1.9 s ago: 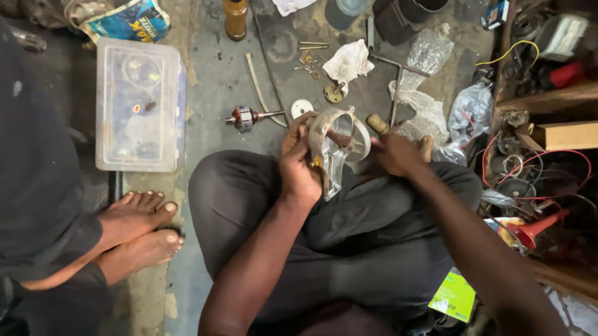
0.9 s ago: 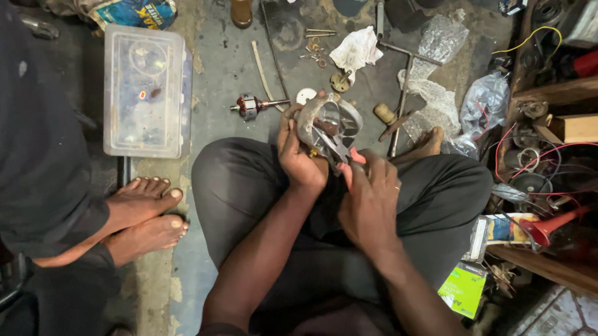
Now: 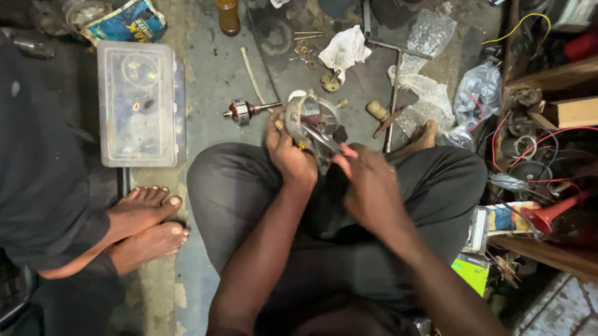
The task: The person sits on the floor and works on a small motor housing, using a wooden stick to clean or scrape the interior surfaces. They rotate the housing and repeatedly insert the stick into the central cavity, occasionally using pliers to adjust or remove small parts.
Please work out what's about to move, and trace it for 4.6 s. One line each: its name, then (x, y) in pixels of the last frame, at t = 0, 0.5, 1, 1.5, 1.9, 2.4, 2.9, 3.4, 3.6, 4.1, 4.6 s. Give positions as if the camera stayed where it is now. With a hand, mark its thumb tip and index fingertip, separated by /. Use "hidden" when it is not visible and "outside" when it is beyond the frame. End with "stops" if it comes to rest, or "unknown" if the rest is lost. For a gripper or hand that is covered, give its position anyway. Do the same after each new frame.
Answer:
silver metal motor housing: (313, 126) (353, 149) (375, 153) (363, 157) (361, 174) (388, 178) (392, 172) (383, 162) (365, 159) (375, 163) (379, 169)
red-handled needle-nose pliers: (338, 152) (385, 265) stops
brown stick-like sandpaper roll: (315, 120) (359, 159) hidden hidden hidden hidden hidden hidden hidden hidden hidden
left hand: (277, 119)/(287, 107) (323, 127)/(340, 121) (354, 149)/(357, 137) (346, 142)/(348, 137) (349, 145)/(353, 136) (354, 157)/(358, 152) (370, 161)/(360, 169) (363, 155)/(356, 139) (348, 143)/(360, 135) (368, 163)/(371, 138) (389, 182)/(377, 142)
right hand: (346, 168)/(345, 158) (400, 296)/(398, 262) (353, 177)/(378, 111) (348, 166)/(364, 132) (378, 162)/(358, 143) (389, 174)/(374, 151) (378, 201)/(387, 144) (360, 189)/(391, 134) (360, 173)/(384, 125) (378, 171)/(367, 177) (380, 180)/(374, 194)

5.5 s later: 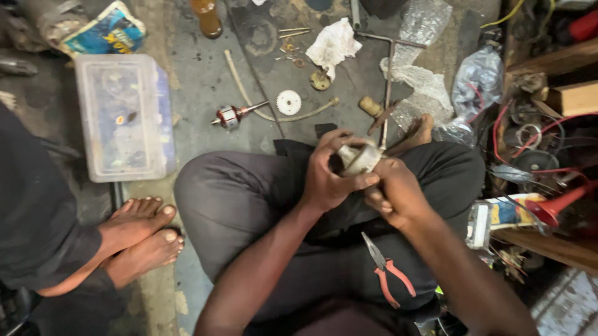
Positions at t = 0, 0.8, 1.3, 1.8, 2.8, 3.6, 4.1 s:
silver metal motor housing: (359, 159) (365, 168) (369, 180) (361, 168) (364, 168) (349, 166) (353, 165)
left hand: (374, 178)/(362, 143) (377, 193)/(368, 147) (358, 161)/(364, 158) (343, 152)/(344, 147) (349, 151)/(358, 147) (333, 143)/(346, 145) (334, 141)/(346, 145)
right hand: (370, 165)/(369, 180) (374, 183)/(364, 184) (379, 176)/(373, 189) (376, 170)/(358, 173) (368, 170)/(360, 166) (353, 174)/(358, 170) (363, 167)/(369, 177)

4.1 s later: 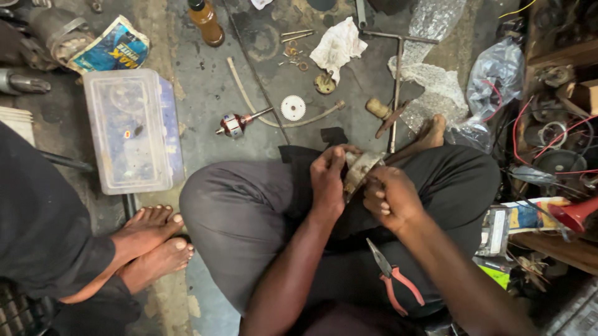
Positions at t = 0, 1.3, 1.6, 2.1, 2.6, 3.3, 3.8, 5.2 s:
silver metal motor housing: (360, 171) (359, 169) (358, 163) (332, 169) (349, 185) (360, 191) (329, 200) (341, 213)
brown stick-like sandpaper roll: hidden hidden hidden (384, 182) (411, 168) (403, 169) (391, 158) (356, 179)
left hand: (340, 147)/(353, 150) (380, 177)/(370, 152) (373, 163)/(367, 153) (295, 134)/(322, 130) (286, 158)/(322, 136) (313, 186)/(327, 150) (330, 160)/(333, 166) (367, 184)/(359, 165)
right hand: (371, 172)/(377, 184) (365, 188)/(368, 186) (363, 173)/(372, 183) (394, 193)/(386, 207) (414, 186)/(400, 175) (417, 167)/(399, 171) (398, 172)/(392, 164) (373, 187)/(375, 177)

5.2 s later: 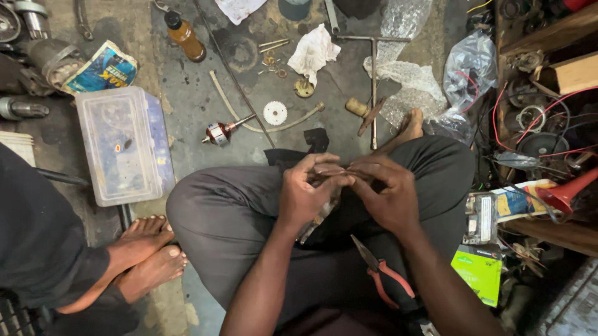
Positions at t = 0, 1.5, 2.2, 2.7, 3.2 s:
brown stick-like sandpaper roll: (335, 172) (341, 171) (349, 176) (343, 173) (344, 172)
left hand: (345, 175)/(337, 158) (345, 177)/(341, 171) (340, 176)/(343, 164) (332, 172)/(343, 164) (342, 171)/(344, 163)
right hand: (352, 178)/(353, 168) (357, 171)/(354, 161) (359, 172)/(357, 166) (362, 166)/(358, 158) (353, 173)/(349, 161)

